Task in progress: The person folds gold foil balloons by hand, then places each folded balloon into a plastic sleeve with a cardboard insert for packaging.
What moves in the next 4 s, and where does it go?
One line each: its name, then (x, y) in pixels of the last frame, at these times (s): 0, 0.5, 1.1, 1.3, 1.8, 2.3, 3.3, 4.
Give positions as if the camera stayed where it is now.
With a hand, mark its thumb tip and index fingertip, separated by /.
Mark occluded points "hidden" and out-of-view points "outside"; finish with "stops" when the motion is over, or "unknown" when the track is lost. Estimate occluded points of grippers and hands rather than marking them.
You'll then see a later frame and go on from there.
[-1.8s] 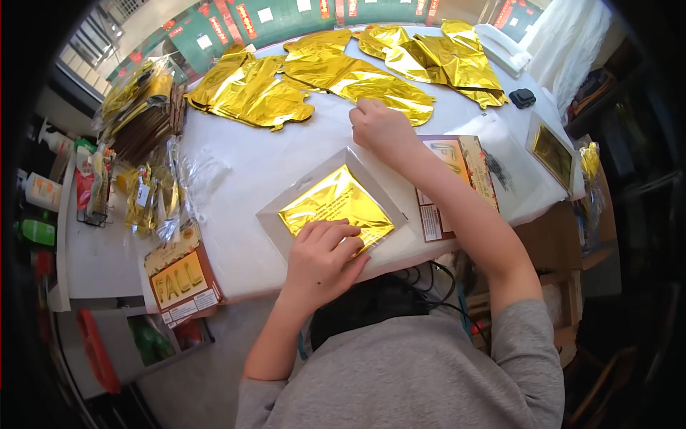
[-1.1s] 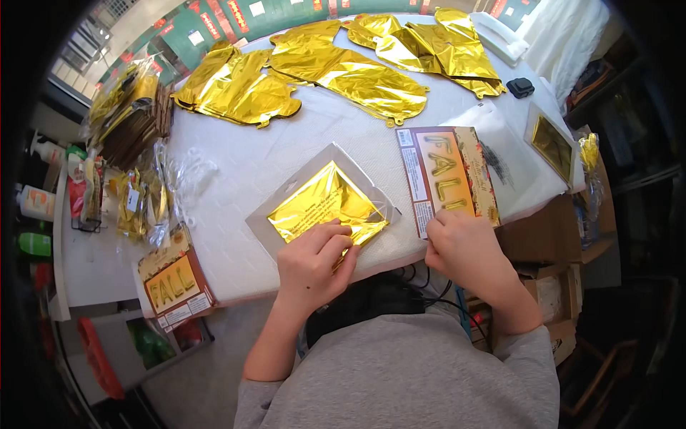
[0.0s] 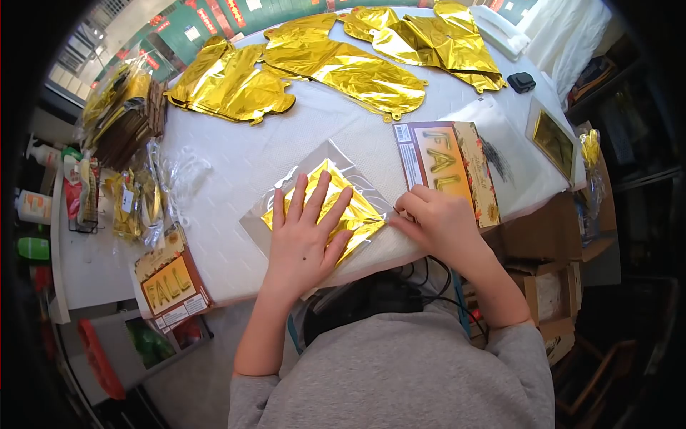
clear plastic sleeve with folded gold balloon: (319, 206) (321, 209) (323, 212) (322, 213) (325, 217) (318, 217) (320, 232) (326, 227)
thin clear adhesive backing strip: hidden hidden (396, 233) (367, 306) (350, 305) hidden hidden hidden
right hand: (399, 223)/(404, 212) (419, 229)/(417, 224) (418, 243)/(415, 234) (442, 311)/(436, 302) (380, 309)/(387, 302) (453, 289)/(444, 282) (395, 268)/(392, 253) (399, 235)/(400, 234)

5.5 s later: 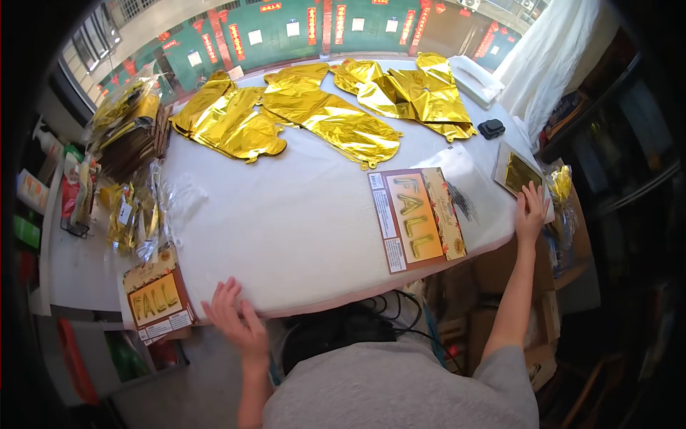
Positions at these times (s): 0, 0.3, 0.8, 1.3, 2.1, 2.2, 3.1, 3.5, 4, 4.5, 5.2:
FALL cardboard insert: (417, 218) (417, 217) (448, 200) (435, 197) stops
gold foil letter A balloon: (421, 94) (421, 94) (421, 94) (410, 90) (438, 75) (448, 74) (335, 106) (313, 104) (329, 127) (245, 166) (225, 326)
gold foil letter A balloon: hidden hidden hidden (402, 86) (427, 76) (437, 75) (320, 103) (298, 102) (322, 124) (245, 156) (219, 337)
left hand: (242, 304)/(235, 284) (379, 299)/(386, 267) (359, 247)/(358, 225) (306, 180)/(306, 167) (312, 184)/(312, 170) (311, 185)/(311, 171) (282, 158)/(295, 159) (281, 148)/(301, 156) (302, 162)/(307, 158) (177, 213)/(164, 200) (163, 335)/(154, 305)
right hand: (519, 194)/(522, 186) (440, 206)/(439, 187) (423, 208)/(416, 186) (421, 120)/(421, 105) (477, 19)/(484, 23) (475, 10)/(482, 14) (341, 175)/(347, 157) (344, 130)/(352, 132) (379, 97)/(378, 99) (393, 105)/(400, 108) (352, 79)/(366, 57)

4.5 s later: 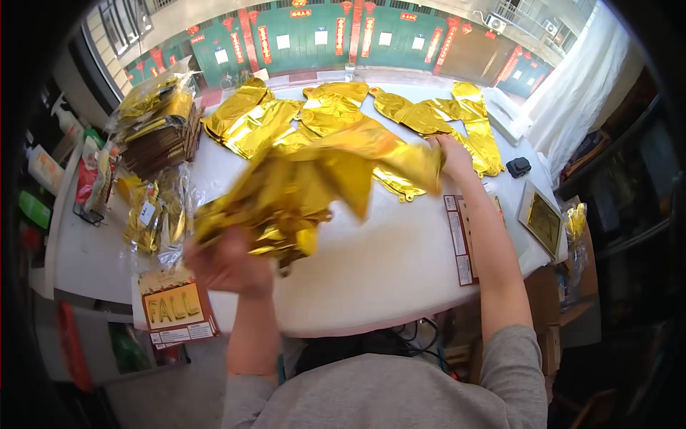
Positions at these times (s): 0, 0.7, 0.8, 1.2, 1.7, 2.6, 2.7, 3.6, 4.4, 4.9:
gold foil letter A balloon: (295, 193) (263, 355) (268, 348) (277, 291) (293, 303) (293, 309) (288, 311) (304, 316) (279, 303) (298, 274)
gold foil letter A balloon: (305, 190) (269, 339) (276, 332) (306, 281) (337, 289) (442, 119) (464, 76) (504, 42) (462, 127) (462, 127)
left hand: (221, 237)/(207, 220) (197, 357)/(186, 324) (209, 340)/(215, 329) (315, 285)/(294, 260) (319, 307)/(290, 274) (248, 347)/(254, 302) (247, 346)/(249, 304) (242, 326)/(245, 307) (230, 305)/(191, 235) (351, 336)/(237, 318)
right hand: (430, 137)/(436, 139) (394, 106)/(408, 84) (366, 102)/(376, 82) (320, 339)/(341, 312) (372, 312)/(383, 297) (498, 77)/(484, 77) (520, 88)/(513, 88) (555, 71)/(557, 65) (435, 283)/(416, 315) (371, 270)/(371, 143)

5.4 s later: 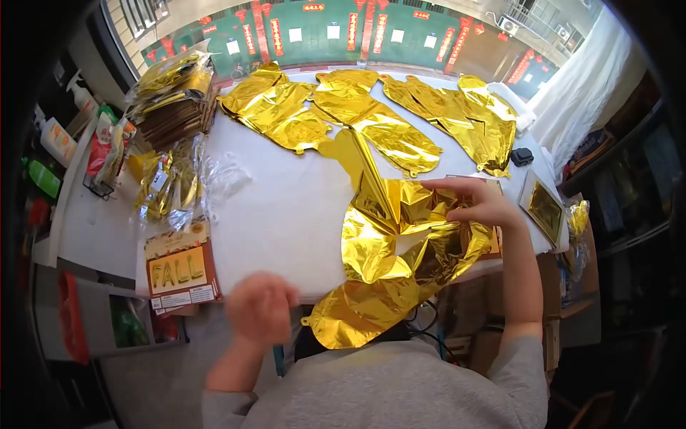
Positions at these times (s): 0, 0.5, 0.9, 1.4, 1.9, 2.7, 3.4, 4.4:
gold foil letter A balloon: (399, 247) (461, 291) (398, 214) (361, 212) (348, 221) stops
gold foil letter L balloon: (373, 119) (373, 119) (373, 119) (373, 119) (375, 106) (363, 106) (363, 104) (377, 87)
left hand: (285, 297)/(284, 276) (402, 239)/(417, 186) (307, 185)/(317, 143) (338, 166)/(341, 138) (383, 235)/(397, 196) (401, 200)/(400, 169) stops
right hand: (448, 223)/(425, 186) (502, 264)/(482, 259) (468, 207)/(456, 170) (419, 171)/(412, 164) (421, 174)/(416, 167) (419, 158)/(419, 153) (419, 161)/(421, 161) (442, 67)/(436, 71)

